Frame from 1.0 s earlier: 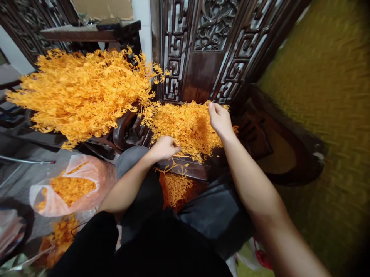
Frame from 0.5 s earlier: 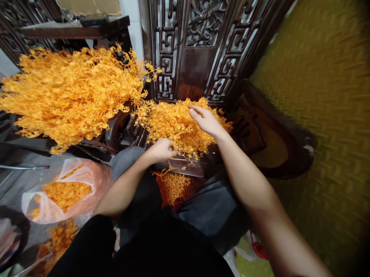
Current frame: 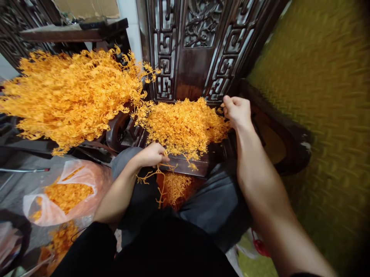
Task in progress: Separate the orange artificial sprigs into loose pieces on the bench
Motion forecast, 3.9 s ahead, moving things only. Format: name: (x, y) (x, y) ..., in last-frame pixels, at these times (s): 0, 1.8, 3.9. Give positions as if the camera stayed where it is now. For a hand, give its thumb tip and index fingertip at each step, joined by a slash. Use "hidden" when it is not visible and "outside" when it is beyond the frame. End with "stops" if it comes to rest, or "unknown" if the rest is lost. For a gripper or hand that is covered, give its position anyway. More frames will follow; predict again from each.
orange artificial sprig with bare branching stem: (157, 172) (159, 162) (156, 156)
left hand: (170, 160)/(162, 161) (165, 152)/(162, 155) (161, 136)/(162, 137)

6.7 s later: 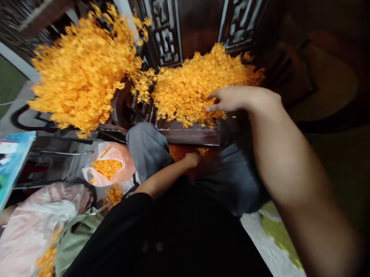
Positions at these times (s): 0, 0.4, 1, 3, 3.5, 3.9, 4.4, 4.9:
orange artificial sprig with flower clusters: hidden hidden (120, 32) (242, 72) (211, 62) (187, 79) (195, 100) (191, 101)
right hand: (204, 111)/(206, 100) (185, 102)/(186, 95) (115, 29)/(112, 9) (245, 53)/(246, 55) (214, 28)/(212, 30) (191, 56)/(192, 55) (184, 66)/(179, 40) (178, 107)/(180, 105)

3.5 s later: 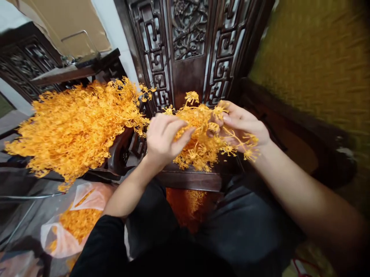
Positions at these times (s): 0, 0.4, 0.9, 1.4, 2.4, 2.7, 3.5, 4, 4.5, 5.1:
orange artificial sprig with flower clusters: (215, 135) (191, 139) (197, 153) (196, 157) (191, 142) (200, 144) (197, 155) (203, 161) (195, 154) (190, 133)
left hand: (194, 128)/(187, 120) (178, 126)/(181, 128) (183, 149)/(181, 152) (184, 142)/(183, 145) (179, 132)/(179, 127) (195, 138)/(194, 135) (181, 144)/(197, 129) (192, 156)/(193, 151) (204, 150)/(196, 165) (186, 135)/(186, 149)
right hand: (219, 118)/(212, 112) (194, 123)/(194, 121) (194, 135)/(190, 118) (184, 161)/(183, 156) (191, 149)/(206, 147) (188, 147)/(196, 147) (181, 153)/(194, 159) (200, 168)/(202, 166) (199, 142)/(197, 141) (206, 124)/(212, 101)

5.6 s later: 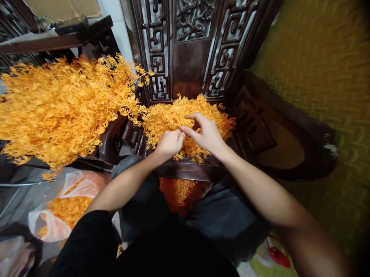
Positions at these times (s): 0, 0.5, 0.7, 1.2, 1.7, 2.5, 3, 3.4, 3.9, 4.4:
orange artificial sprig with flower clusters: (185, 123) (190, 137) (184, 129) (183, 124) (184, 119) (191, 118) (166, 113) (179, 115) (180, 115) (182, 114)
left hand: (184, 132)/(182, 141) (188, 138)/(179, 150) (183, 130)/(176, 143) (182, 128)/(174, 142) (181, 118)/(179, 135) (192, 123)/(185, 137) (169, 115)/(164, 131) (171, 118)/(169, 133) (171, 119)/(170, 133) (176, 117)/(173, 134)

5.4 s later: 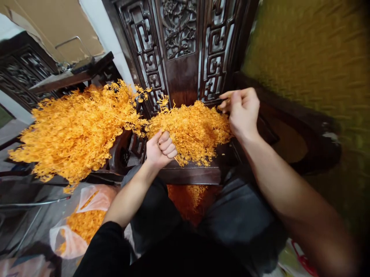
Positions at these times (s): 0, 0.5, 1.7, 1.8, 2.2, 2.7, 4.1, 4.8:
orange artificial sprig with flower clusters: (166, 122) (179, 126) (184, 128) (179, 131) (180, 130) (182, 135) (180, 134) (184, 140)
left hand: (161, 128)/(159, 143) (165, 130)/(164, 145) (179, 133)/(173, 150) (178, 134)/(174, 150) (186, 137)/(179, 149) (187, 142)/(179, 150) (183, 139)/(173, 147) (183, 142)/(177, 150)

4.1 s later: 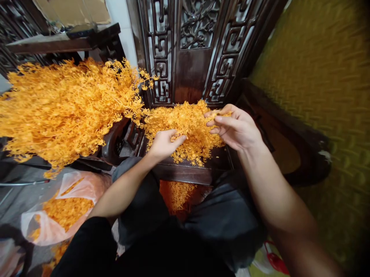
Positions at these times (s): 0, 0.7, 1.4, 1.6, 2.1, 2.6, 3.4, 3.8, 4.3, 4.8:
orange artificial sprig with flower clusters: (184, 131) (186, 137) (188, 133) (190, 135) (190, 135) (159, 124) (188, 144) (193, 149) (184, 138) (167, 133)
left hand: (186, 136)/(174, 144) (185, 139)/(177, 147) (181, 128)/(175, 142) (182, 130)/(178, 143) (185, 130)/(177, 146) (168, 121)/(162, 137) (182, 128)/(169, 135) (199, 144)/(188, 142) (184, 132)/(176, 134) (175, 126)/(169, 129)
right hand: (214, 119)/(220, 115) (210, 113)/(199, 110) (258, 88)/(242, 97) (220, 112)/(212, 111) (198, 126)/(197, 127) (239, 95)/(237, 108) (192, 132)/(186, 135) (185, 128)/(180, 129) (202, 117)/(201, 110) (214, 107)/(209, 117)

